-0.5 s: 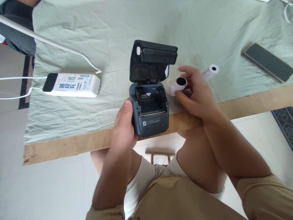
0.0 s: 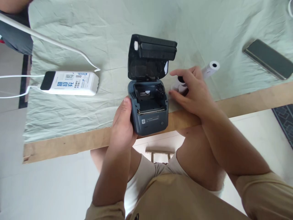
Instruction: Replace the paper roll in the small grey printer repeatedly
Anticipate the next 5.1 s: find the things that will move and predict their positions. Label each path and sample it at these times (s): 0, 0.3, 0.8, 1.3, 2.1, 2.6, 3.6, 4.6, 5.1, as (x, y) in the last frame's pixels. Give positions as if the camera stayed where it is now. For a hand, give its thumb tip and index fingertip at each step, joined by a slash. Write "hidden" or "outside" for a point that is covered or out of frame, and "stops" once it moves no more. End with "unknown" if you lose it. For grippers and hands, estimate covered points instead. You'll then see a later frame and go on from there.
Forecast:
small grey printer: (149, 106) (149, 106) (146, 107) (145, 106) (147, 106) (148, 105) (152, 104) (150, 109) (153, 101)
paper roll with wide black core: (181, 84) (178, 87) (150, 102) (148, 104) hidden hidden hidden hidden hidden
left hand: (123, 91)/(141, 96) (139, 98)/(144, 98) (139, 99)/(144, 95) (155, 113)/(142, 95) (138, 101)/(142, 92) (139, 98)/(142, 92) (151, 100)/(147, 96) (147, 101)/(146, 98) (147, 105)/(142, 89)
right hand: (171, 91)/(169, 74) (172, 98)/(184, 76) (162, 105)/(156, 113) (157, 125)/(155, 119) (155, 101)/(151, 79) (155, 99)/(149, 80) (155, 102)/(152, 79) (157, 109)/(152, 85) (158, 106)/(152, 78)

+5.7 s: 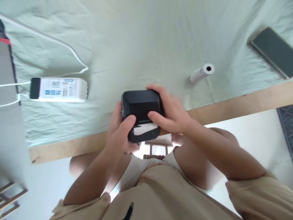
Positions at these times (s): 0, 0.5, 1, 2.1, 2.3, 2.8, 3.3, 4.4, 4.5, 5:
paper roll with wide black core: hidden hidden hidden (174, 99) (185, 80) (171, 85) stops
paper roll with narrow core: (202, 73) (202, 73) (202, 73) (202, 73) (202, 73) (202, 73) (201, 71) (141, 104) (142, 104) (141, 112)
left hand: (132, 111)/(133, 102) (122, 102)/(130, 104) (119, 100)/(131, 101) (124, 104)/(131, 103) (123, 104)/(131, 102) (126, 104)/(132, 99) (124, 103)/(134, 101) (127, 106)/(133, 102) stops
right hand: (145, 115)/(142, 90) (147, 115)/(144, 89) (147, 119)/(147, 99) (173, 104)/(161, 82) (173, 86)/(174, 78) (192, 78)/(193, 62) (193, 80)/(196, 56) (146, 101)/(141, 105) (148, 101)/(140, 104) (152, 112)/(138, 124)

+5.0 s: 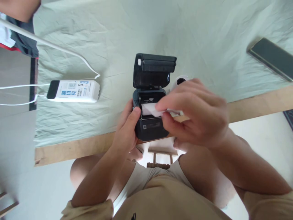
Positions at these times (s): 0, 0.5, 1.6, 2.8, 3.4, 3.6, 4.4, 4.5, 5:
paper roll with wide black core: (180, 82) (180, 82) (180, 82) (180, 82) (180, 82) (180, 82) (179, 87) stops
paper roll with narrow core: (152, 109) (153, 107) hidden (152, 107) (208, 71) (205, 71) stops
left hand: (140, 102)/(142, 100) (156, 120)/(136, 90) (130, 105)/(141, 100) (139, 102)/(146, 104) (139, 103)/(143, 105) stops
right hand: (164, 106)/(151, 117) (166, 119)/(167, 113) (160, 114)/(175, 111) (154, 111)/(153, 109) (192, 79)/(200, 70) (197, 79)/(204, 63) (177, 96)/(172, 80) stops

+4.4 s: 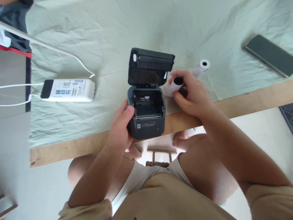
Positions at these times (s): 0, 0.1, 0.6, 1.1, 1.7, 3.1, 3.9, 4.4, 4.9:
paper roll with wide black core: (174, 85) (176, 85) (174, 86) (150, 100) (146, 107) hidden hidden hidden (149, 112)
left hand: (135, 101)/(138, 104) (135, 101)/(139, 103) (134, 102)/(138, 102) (134, 101)/(141, 100) (141, 110)/(138, 97) (138, 107)/(138, 96) (142, 107)/(140, 97) (125, 95)/(138, 100) (127, 96)/(137, 104)
right hand: (173, 94)/(167, 78) (172, 93)/(167, 78) (174, 94)/(166, 78) (160, 100)/(156, 103) (156, 115)/(152, 120) (154, 111)/(150, 87) (152, 112)/(150, 88) (153, 114)/(150, 88) (163, 98)/(161, 96)

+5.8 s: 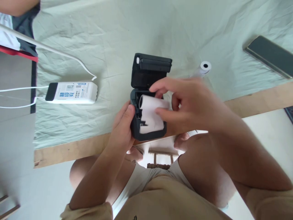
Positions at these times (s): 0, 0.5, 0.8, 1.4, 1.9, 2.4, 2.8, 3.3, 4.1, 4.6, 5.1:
paper roll with wide black core: (153, 105) (184, 81) (174, 85) stops
paper roll with narrow core: (202, 69) (202, 69) (202, 69) (199, 72) (153, 99) (149, 101) (149, 109) stops
left hand: (133, 99)/(141, 102) (128, 98)/(139, 103) (130, 99)/(138, 103) (130, 98)/(140, 102) (141, 103)/(141, 102) (143, 105)/(142, 101) (139, 105)/(141, 106) (151, 120)/(141, 102) (148, 114)/(141, 102) (152, 118)/(142, 102) (142, 106)/(142, 100)
right hand: (158, 104)/(151, 94) (168, 87)/(173, 83) (185, 81)/(188, 62) (192, 80)/(192, 59) (158, 102)/(147, 99) (157, 100)/(147, 100) (157, 107)/(148, 114) (168, 95)/(165, 72) (155, 114)/(159, 124) (169, 98)/(172, 81) (155, 109)/(176, 113)

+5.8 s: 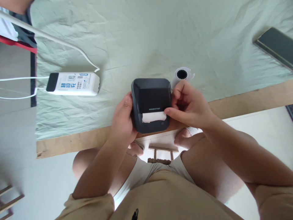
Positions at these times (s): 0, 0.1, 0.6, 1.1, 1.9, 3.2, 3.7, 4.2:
paper roll with wide black core: (180, 77) (180, 77) (180, 77) (180, 77) (180, 77) (154, 97) (153, 101) hidden
paper roll with narrow core: (154, 102) (154, 102) (154, 102) (175, 88) (213, 62) stops
left hand: (132, 91)/(139, 101) (134, 92)/(140, 102) (134, 89)/(143, 94) (133, 89)/(143, 95) (134, 87)/(142, 97) (146, 96)/(147, 96) (156, 108)/(144, 90) (153, 106)/(145, 90)
right hand: (162, 111)/(177, 103) (162, 112)/(177, 103) (167, 86)/(172, 90) unknown

